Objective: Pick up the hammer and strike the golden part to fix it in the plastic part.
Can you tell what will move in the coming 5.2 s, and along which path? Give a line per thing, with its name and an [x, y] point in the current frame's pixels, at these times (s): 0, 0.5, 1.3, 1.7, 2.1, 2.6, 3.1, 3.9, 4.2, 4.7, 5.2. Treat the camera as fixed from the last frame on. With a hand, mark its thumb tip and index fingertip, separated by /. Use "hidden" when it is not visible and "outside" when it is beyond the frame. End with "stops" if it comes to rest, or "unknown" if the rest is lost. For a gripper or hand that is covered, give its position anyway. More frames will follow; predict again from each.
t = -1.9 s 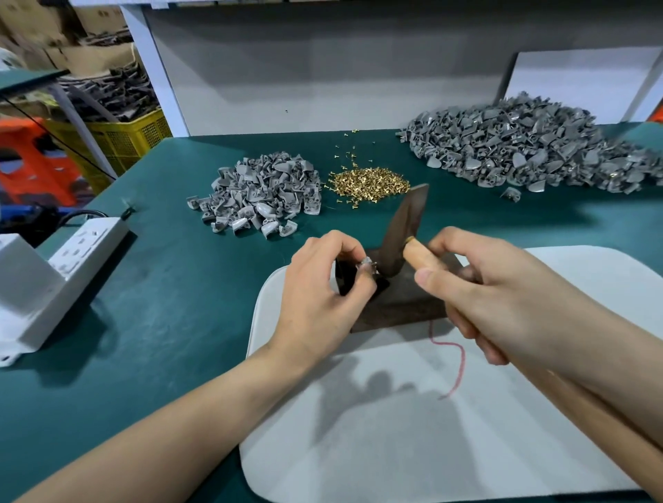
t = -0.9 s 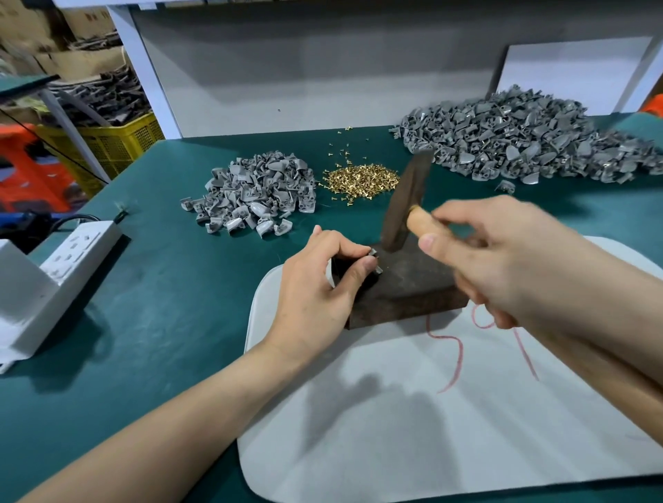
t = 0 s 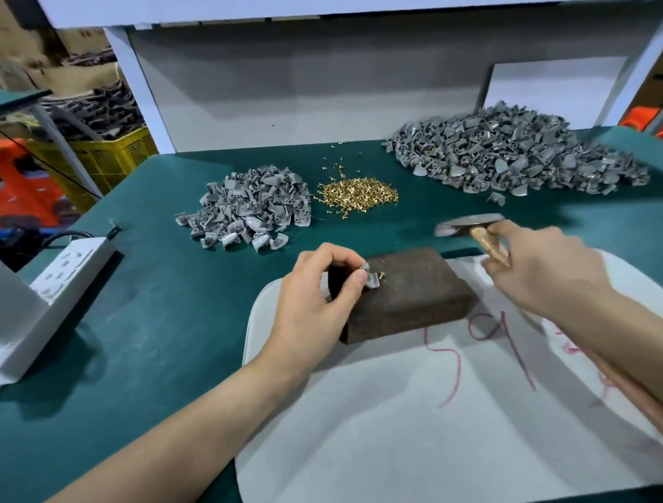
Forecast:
gray plastic part: [372, 278] [366, 282] [352, 280] [364, 279] [374, 281] [381, 283] [369, 281] [365, 272] stops
small golden rivet: [381, 276] [373, 277] [362, 282] hidden hidden hidden hidden [373, 272] [371, 271] [371, 268] [369, 273]
left hand: [364, 271]/[367, 268] [360, 276]/[361, 273] [345, 272]/[347, 273] [361, 275]/[367, 265] [372, 277]/[374, 267] [377, 286]/[380, 279] [367, 270]/[366, 274] [372, 286]/[368, 259] [373, 283]/[372, 254] [377, 279]/[372, 260] [376, 285]/[362, 269]
right hand: [487, 254]/[494, 235] [382, 265]/[360, 251] [359, 284]/[365, 284] [371, 264]/[378, 266] [376, 246]/[372, 249] [376, 277]/[376, 272] [368, 279]/[374, 281] [371, 274]/[372, 278] stops

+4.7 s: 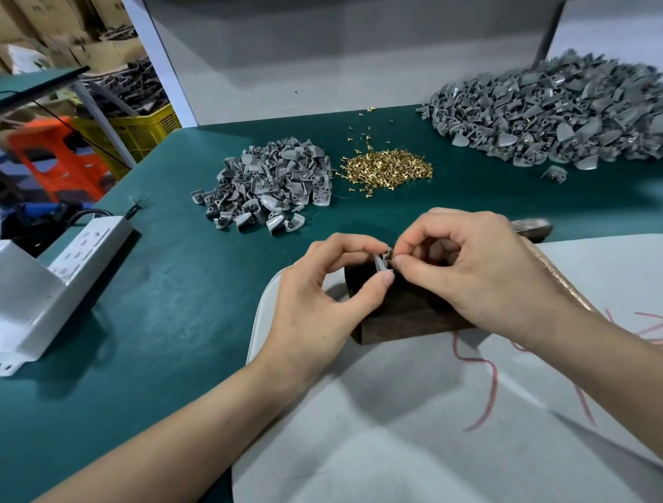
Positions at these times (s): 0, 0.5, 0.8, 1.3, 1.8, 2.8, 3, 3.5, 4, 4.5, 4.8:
left hand: [397, 274]/[392, 251] [396, 280]/[380, 260] [397, 280]/[379, 257] [398, 284]/[391, 245] [401, 285]/[391, 244] [402, 286]/[395, 246] [402, 285]/[394, 246] [404, 281]/[397, 245] stops

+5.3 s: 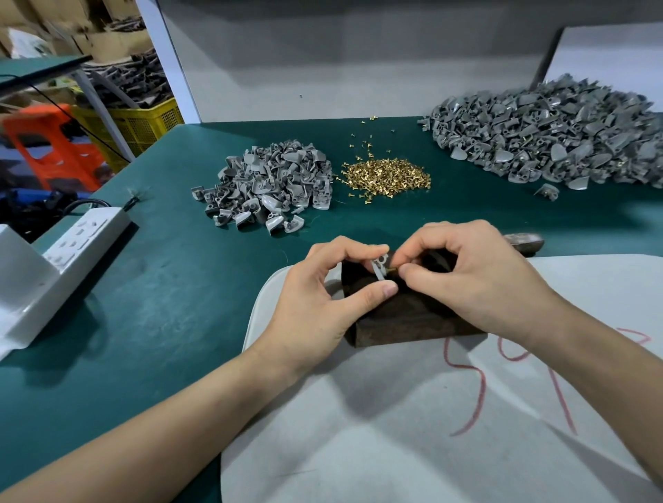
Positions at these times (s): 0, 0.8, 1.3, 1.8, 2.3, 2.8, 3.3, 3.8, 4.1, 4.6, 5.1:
wooden-handled hammer: [523, 245] [523, 245] [531, 269] [477, 270] [447, 251] [454, 235] [438, 269] [459, 219] [447, 263] [534, 225] [522, 223]
gray plastic part: [380, 267] [398, 284] [401, 285] [401, 286] [402, 285] [401, 284] [400, 286] [402, 281] [400, 286] [399, 279] [374, 219]
small golden rivet: [392, 270] [397, 278] [399, 280] [399, 279] [399, 280] [398, 279] [398, 278] [398, 277] [397, 275] [396, 273] [370, 215]
left hand: [400, 287]/[394, 255] [399, 282]/[384, 281] [387, 288]/[388, 288] [387, 284]/[387, 287] [386, 284]/[384, 290] [386, 285]/[384, 291] [385, 284]/[381, 292] [387, 283]/[383, 289] [387, 283]/[384, 291] [386, 277]/[383, 290] [364, 222]/[363, 233]
right hand: [395, 270]/[386, 275] [395, 244]/[393, 258] [524, 281]/[554, 292] [460, 256]/[486, 290] [452, 242]/[476, 272] [456, 225]/[478, 264] [439, 264]/[456, 277] [452, 235]/[464, 251] [450, 267]/[461, 272] [536, 210]/[496, 214] [523, 222]/[484, 227]

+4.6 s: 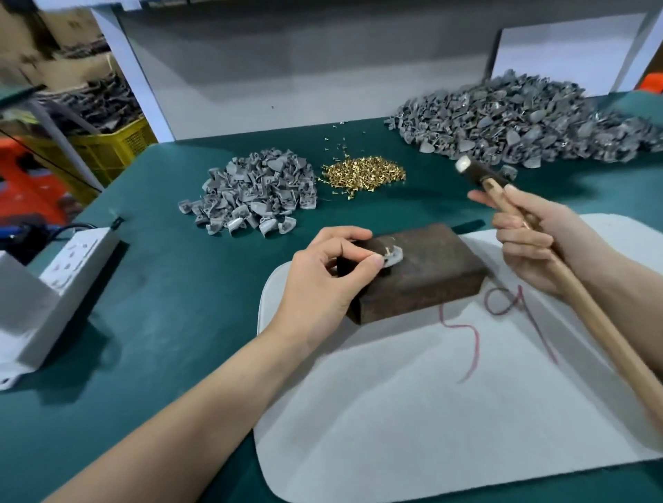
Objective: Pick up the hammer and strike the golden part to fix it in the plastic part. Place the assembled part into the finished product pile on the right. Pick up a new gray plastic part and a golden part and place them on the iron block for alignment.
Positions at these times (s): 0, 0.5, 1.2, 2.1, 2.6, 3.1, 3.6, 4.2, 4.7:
wooden-handled hammer: [499, 197] [489, 198] [481, 204] [483, 210] [488, 205] [479, 219] [497, 205] stops
gray plastic part: [392, 257] [363, 206] hidden hidden hidden hidden hidden hidden hidden
small golden rivet: [388, 252] [359, 203] hidden hidden hidden hidden hidden hidden hidden
gray plastic part: hidden hidden hidden hidden hidden [361, 199] [402, 252] [403, 249] [429, 247]
left hand: [380, 258]/[379, 268] [354, 210]/[355, 219] [282, 177]/[293, 174] [276, 167]/[270, 170] [340, 191]/[346, 195] [371, 185]/[376, 188] [418, 229]/[423, 235] [424, 220]/[417, 235] [427, 253]/[427, 242]
right hand: [500, 185]/[467, 193] [490, 197]/[458, 206] [478, 201]/[449, 210] [488, 206]/[456, 216] [487, 203]/[467, 218] [469, 223]/[466, 215] [447, 227]/[430, 208] [418, 224]/[421, 219] [429, 214]/[435, 212]

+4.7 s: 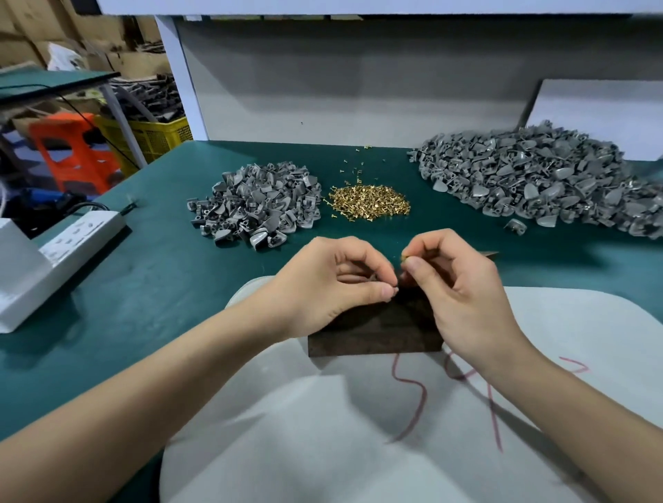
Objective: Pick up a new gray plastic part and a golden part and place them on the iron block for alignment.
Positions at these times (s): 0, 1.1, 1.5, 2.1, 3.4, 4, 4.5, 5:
gray plastic part: [393, 291] [372, 295] [369, 286] [376, 291] [373, 293] stops
small golden rivet: [403, 261] [397, 260] [396, 268] [387, 288] [381, 292] stops
left hand: [392, 297]/[393, 286] [392, 259]/[385, 275] [393, 295]/[376, 273] [365, 287]/[370, 279] [380, 303]/[374, 286] [385, 303]/[366, 283] stops
right hand: [404, 257]/[405, 257] [395, 263]/[394, 258] [399, 272]/[400, 271] [387, 291]/[390, 293] [379, 300]/[384, 305] [376, 295]/[379, 297] stops

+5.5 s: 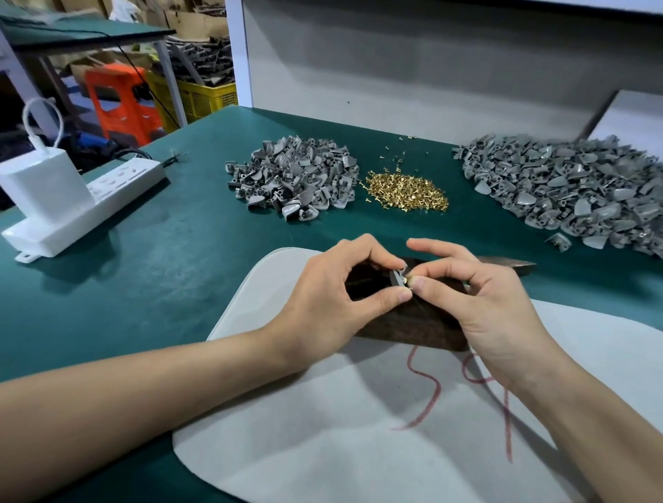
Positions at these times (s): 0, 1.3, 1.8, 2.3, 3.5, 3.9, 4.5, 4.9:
wooden-handled hammer: [506, 265] [506, 265] [506, 265] [506, 265] [506, 265] [506, 265] [528, 259] [461, 254]
gray plastic part: [399, 278] [402, 277] [402, 279] [399, 280] [399, 282] [411, 296] [401, 284] [401, 283]
left hand: [411, 287]/[405, 265] [411, 291]/[422, 259] [412, 289]/[419, 257] [410, 294]/[414, 264] [410, 297]/[412, 262] [395, 288]/[405, 282] [389, 278]/[389, 281] [389, 279]/[386, 282]
right hand: [406, 284]/[402, 283] [407, 283]/[407, 285] [410, 285]/[412, 289] [407, 279]/[414, 290] [405, 288]/[407, 291] [426, 268]/[436, 267] [509, 282]/[504, 277] [456, 289]/[430, 245]

